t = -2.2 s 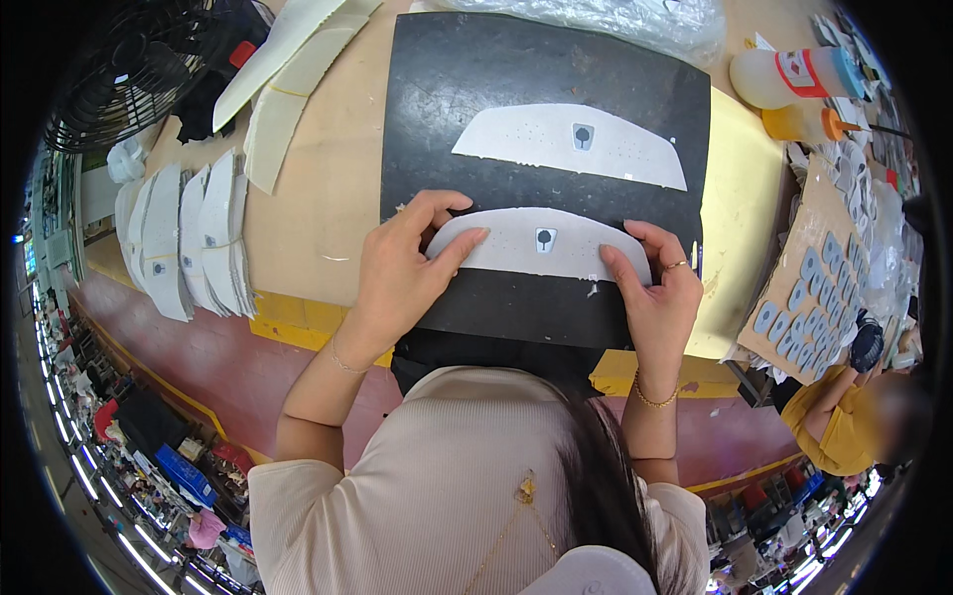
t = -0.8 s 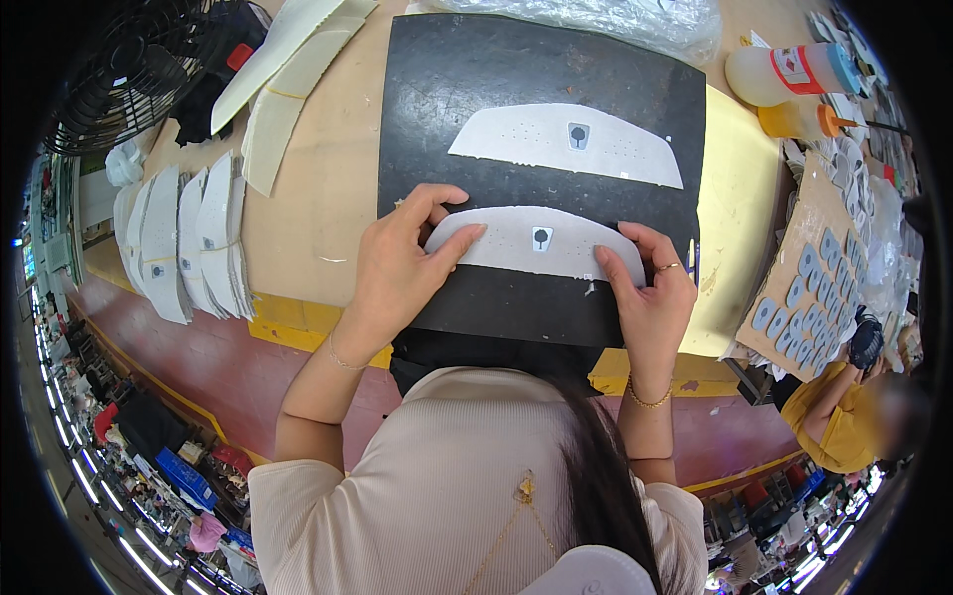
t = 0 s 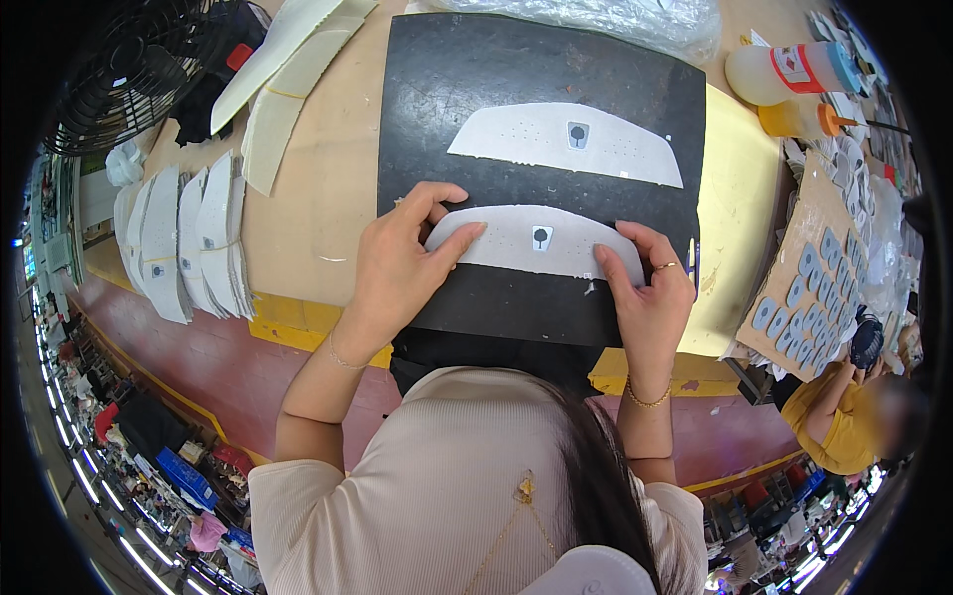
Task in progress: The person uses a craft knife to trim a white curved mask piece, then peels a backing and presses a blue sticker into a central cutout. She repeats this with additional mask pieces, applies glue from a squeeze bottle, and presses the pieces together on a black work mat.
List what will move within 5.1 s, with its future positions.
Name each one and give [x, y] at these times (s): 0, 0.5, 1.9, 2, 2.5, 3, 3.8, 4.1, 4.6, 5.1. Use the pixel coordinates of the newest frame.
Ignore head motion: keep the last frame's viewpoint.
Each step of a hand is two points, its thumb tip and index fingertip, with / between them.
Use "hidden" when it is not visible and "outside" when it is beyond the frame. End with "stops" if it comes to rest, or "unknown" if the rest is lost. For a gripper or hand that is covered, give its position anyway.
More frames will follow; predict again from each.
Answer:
white curved mask piece with central cutout: [539, 239] [539, 239] [539, 240] [539, 239] [538, 240] [528, 246] [771, 371] [616, 365] [541, 344] [530, 349]
left hand: [471, 229]/[455, 199] [475, 227]/[457, 198] [475, 237]/[462, 222] [474, 238]/[460, 223] [472, 236]/[486, 211] [487, 252]/[485, 240] [492, 276]/[497, 237] [504, 292]/[514, 246] [491, 309]/[497, 260] [504, 357]/[510, 299]
right hand: [604, 246]/[621, 228] [603, 245]/[620, 228] [576, 282]/[564, 252] [575, 281]/[565, 249] [578, 269]/[561, 215] [541, 246]/[513, 206] [825, 381]/[818, 375] [637, 347]/[636, 338] [570, 334]/[568, 325] [555, 343]/[550, 330]

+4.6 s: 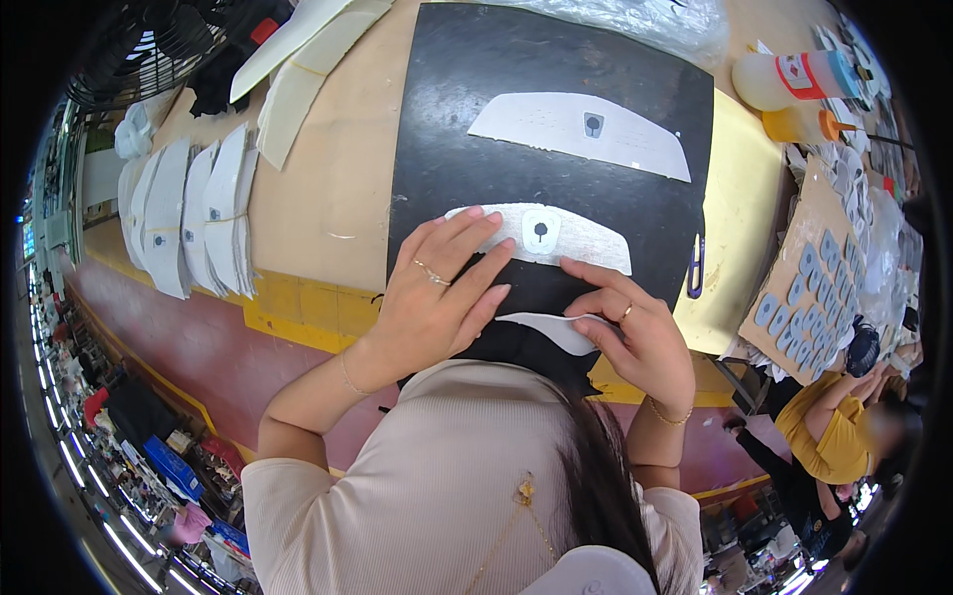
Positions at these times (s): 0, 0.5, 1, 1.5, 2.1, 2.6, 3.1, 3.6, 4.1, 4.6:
white curved mask piece with central cutout: [548, 330] [537, 335] [543, 330] [544, 243] [540, 239] stops
left hand: [499, 294]/[509, 243] [511, 341]/[521, 281] [475, 337]/[466, 325] [508, 248]/[495, 211] [504, 236]/[485, 217] stops
right hand: [577, 321]/[576, 313] [562, 330]/[558, 316] [585, 346]/[593, 328] [580, 254]/[604, 252] stops

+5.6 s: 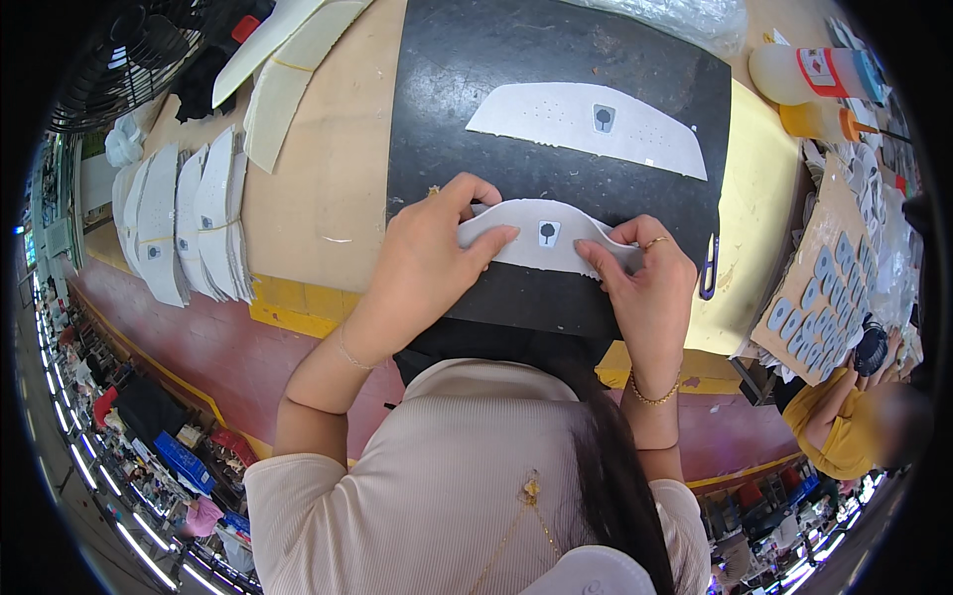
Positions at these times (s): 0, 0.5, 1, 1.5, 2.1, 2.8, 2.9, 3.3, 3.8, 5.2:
left hand: [510, 231]/[486, 200] [504, 277]/[524, 242] [500, 284]/[523, 240] [501, 282]/[525, 243] [489, 287]/[523, 241] [489, 278]/[522, 237] [500, 275]/[529, 231] [493, 275]/[530, 227] [484, 275]/[512, 225] [464, 287]/[445, 211]
right hand: [585, 245]/[613, 247] [592, 247]/[607, 220] [577, 277]/[566, 244] [580, 283]/[568, 242] [579, 284]/[572, 226] [595, 269]/[569, 210] [596, 274]/[571, 215] [593, 277]/[562, 221] [578, 270]/[549, 215] [572, 298]/[627, 223]

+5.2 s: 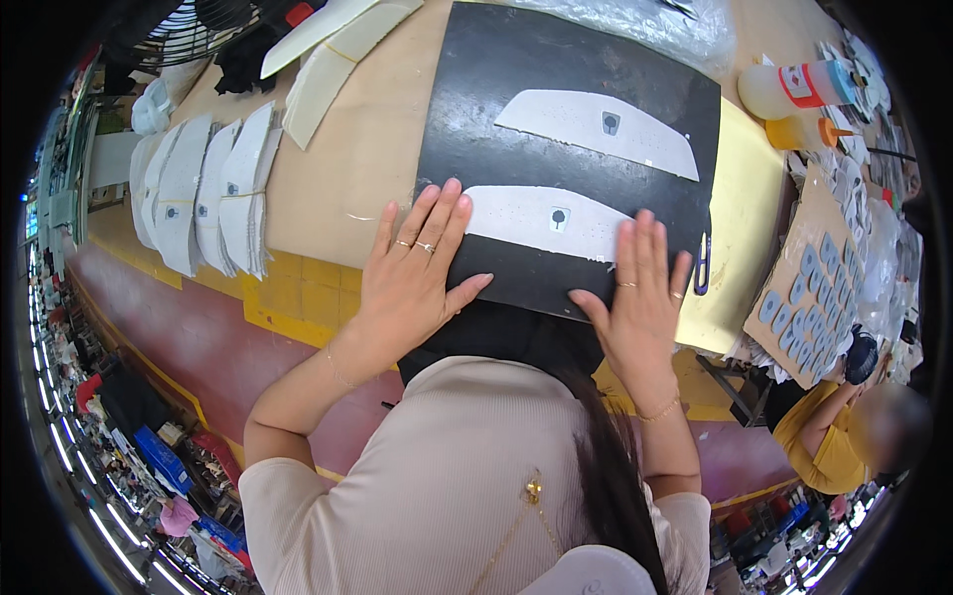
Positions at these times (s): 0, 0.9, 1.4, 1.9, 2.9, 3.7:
white curved mask piece with central cutout: [552, 222] [554, 218] [586, 251] [619, 264] [547, 241] [544, 248]
left hand: [474, 275]/[464, 200] [530, 233]/[531, 176] [581, 237]/[575, 238] [633, 231]/[595, 250] [526, 222]/[529, 208] [533, 225]/[522, 221]
right hand: [575, 291]/[628, 220] [586, 228]/[598, 175] [634, 222]/[614, 211] [673, 240]/[654, 235] [532, 294]/[548, 238] [529, 303]/[541, 248]

